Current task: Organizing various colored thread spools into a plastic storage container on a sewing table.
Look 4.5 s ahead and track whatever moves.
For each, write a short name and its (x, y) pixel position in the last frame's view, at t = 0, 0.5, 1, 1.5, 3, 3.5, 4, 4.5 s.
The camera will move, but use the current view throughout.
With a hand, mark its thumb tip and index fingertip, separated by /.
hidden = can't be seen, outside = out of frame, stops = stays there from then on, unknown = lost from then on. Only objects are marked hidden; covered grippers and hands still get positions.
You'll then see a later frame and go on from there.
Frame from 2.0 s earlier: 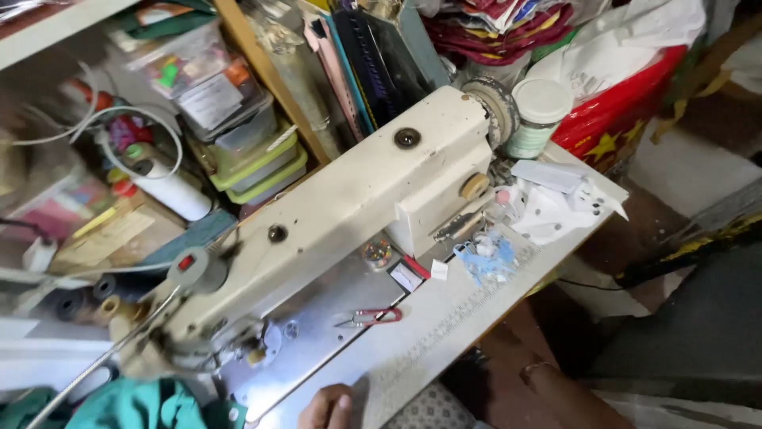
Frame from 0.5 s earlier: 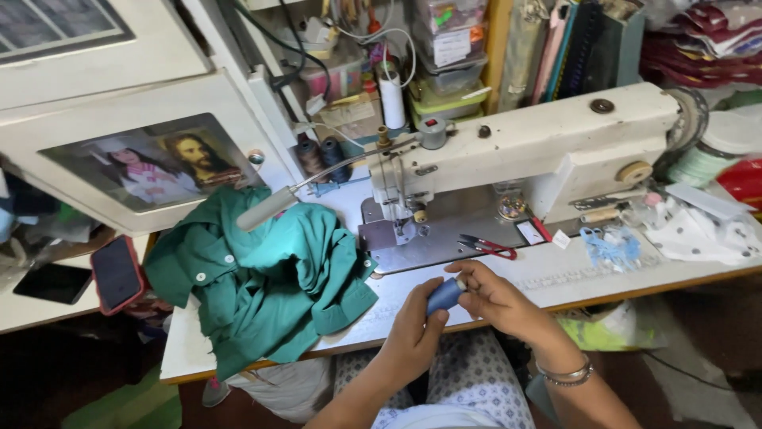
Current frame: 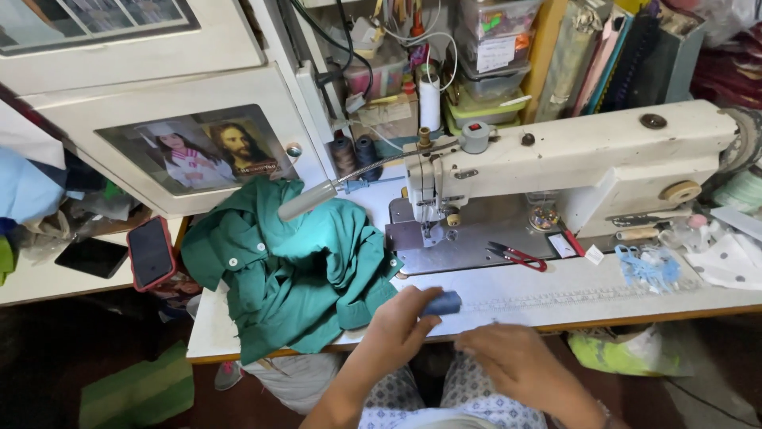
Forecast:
blue thread spool: (441, 304) (464, 351) (460, 341) (454, 326) (450, 313) (429, 275) (398, 229) (385, 224)
left hand: (437, 317)/(443, 295) (450, 358)/(457, 335) (445, 351)/(446, 326) (443, 344)/(456, 326) (445, 324)/(448, 305) (446, 289)/(442, 264) (410, 233)/(402, 222) (396, 226)/(390, 218)
right hand: (476, 350)/(459, 344) (484, 330)/(472, 331) (468, 333)/(473, 344) (477, 355)/(470, 361) (474, 331)/(471, 324) (438, 278)/(438, 263) (394, 59)/(390, 45) (365, 51)/(371, 48)

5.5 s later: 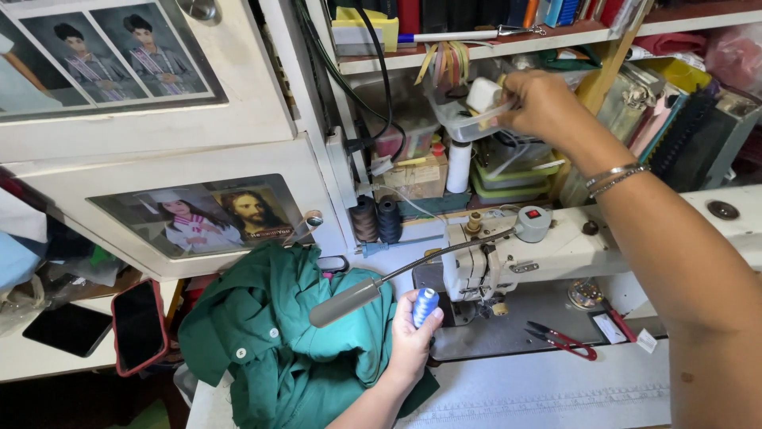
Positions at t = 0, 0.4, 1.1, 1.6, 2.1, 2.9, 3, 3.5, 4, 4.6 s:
blue thread spool: (424, 306) (432, 308) (444, 314) (430, 309) (413, 307) (399, 303) stops
clear plastic tub with yellow cloth and hair tie: (474, 107) (479, 110) (641, 238) (513, 388) (472, 364) stops
left hand: (439, 311)/(429, 297) (447, 314)/(435, 299) (457, 323)/(447, 298) (445, 314)/(435, 290) (428, 312)/(412, 286) (412, 306)/(399, 284) stops
right hand: (497, 128)/(505, 114) (506, 136)/(521, 124) outside/(742, 240) outside/(581, 425) (542, 416)/(527, 371) (435, 139)/(421, 115) (432, 135)/(419, 113) (416, 115)/(417, 108) (426, 124)/(436, 106) (430, 145)/(430, 132)

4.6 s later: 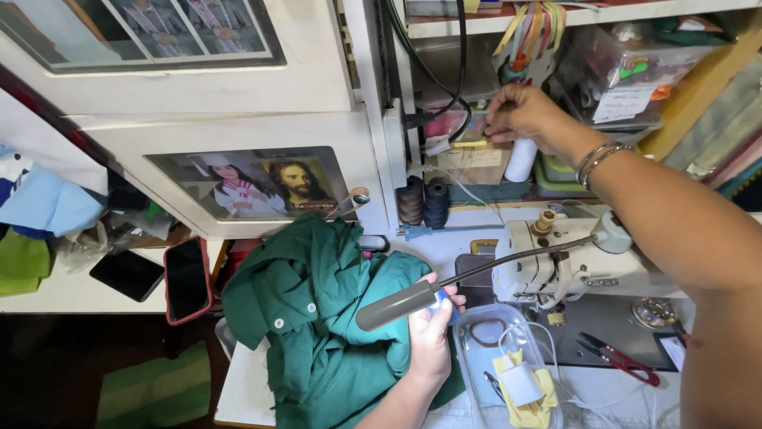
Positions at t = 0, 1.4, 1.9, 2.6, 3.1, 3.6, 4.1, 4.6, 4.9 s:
blue thread spool: (439, 299) (426, 300) outside (373, 411) (378, 387) (354, 393) (352, 395) (364, 401) (390, 389)
clear plastic box of colored thread spools: (455, 105) (695, 216) outside (433, 402) (435, 414) stops
left hand: (447, 301)/(433, 277) (441, 305)/(427, 283) (350, 427)/(331, 406) (384, 413)/(375, 388) (386, 397)/(369, 383) (361, 403)/(332, 395) (358, 405)/(325, 394) (368, 412)/(339, 403) (403, 397)/(394, 383)
right hand: (487, 128)/(490, 113) outside outside outside outside (395, 378)/(403, 360) (398, 371)/(405, 349) (395, 349)/(404, 337) (391, 336)/(406, 327)

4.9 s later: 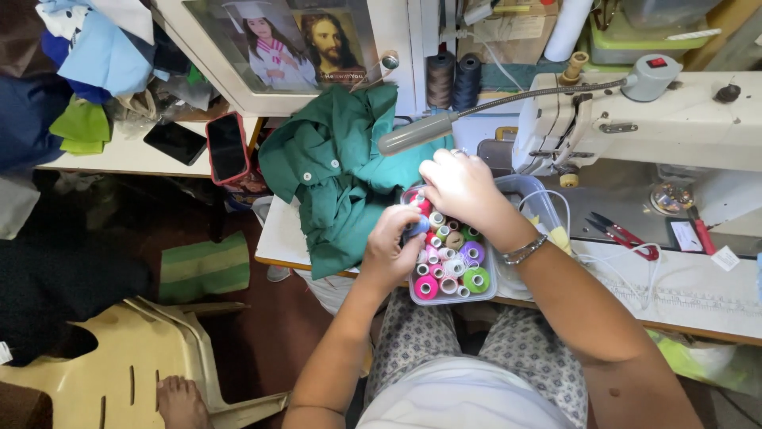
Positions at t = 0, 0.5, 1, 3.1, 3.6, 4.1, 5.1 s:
blue thread spool: (416, 226) hidden hidden (470, 234) stops
slim dark green thread spool: hidden hidden hidden (506, 208) (506, 215) (466, 226) (419, 169)
clear plastic box of colored thread spools: (450, 245) (450, 245) (450, 245) (450, 245) (450, 245) (450, 245) (492, 254)
left hand: (427, 233)/(421, 217) (442, 248)/(431, 216) (426, 235)/(437, 207) unknown
right hand: (420, 190)/(435, 182) (509, 221)/(504, 211) (499, 231)/(498, 222) (535, 205)/(535, 199) (533, 214)/(531, 206) (488, 222)/(483, 216) (533, 247)/(521, 227)

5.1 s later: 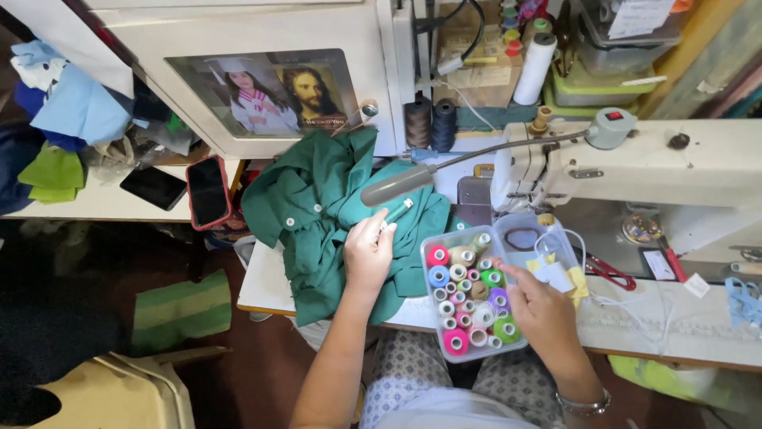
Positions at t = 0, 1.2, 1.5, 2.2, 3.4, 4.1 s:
slim dark green thread spool: (398, 212) hidden hidden (439, 252) stops
clear plastic box of colored thread spools: (474, 293) (480, 287) (481, 288) (498, 326) (500, 291) (685, 363)
white charger with cable: (552, 278) (552, 278) (552, 278) (552, 278) (553, 271) (622, 315)
left hand: (391, 226)/(387, 211) (424, 266)/(425, 250) (449, 312)/(442, 308) (455, 341)/(446, 325) (456, 301)/(436, 266) (646, 311)/(664, 307)
right hand: (513, 286)/(499, 266) (587, 319)/(588, 300) (527, 351)/(521, 325) (539, 396)/(537, 382) (549, 289)/(572, 261) (628, 344)/(656, 300)

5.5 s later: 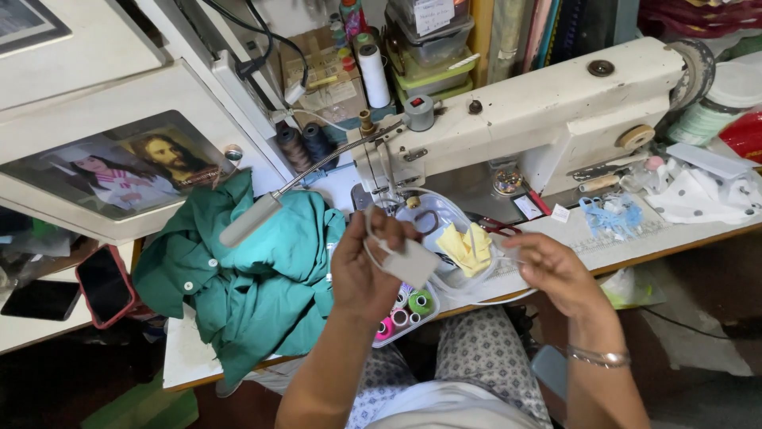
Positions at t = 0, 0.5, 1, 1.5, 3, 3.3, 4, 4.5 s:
white charger with cable: (411, 263) (426, 228) (449, 292) (396, 291) (407, 328) (407, 334) (434, 323) (431, 323)
left hand: (355, 216)/(380, 224) (384, 232)/(404, 236) (469, 245)/(483, 255) (359, 220)/(374, 234) (413, 255)/(424, 269) (401, 254)/(411, 271) (426, 261)/(441, 267) (402, 250)/(413, 258)
right hand: (528, 262)/(506, 243) (484, 317)/(482, 331) (499, 235)/(501, 230) (475, 227)/(468, 220) (473, 237)/(454, 243) (487, 250)/(481, 260) (476, 264)/(490, 233) (467, 297)/(451, 293)

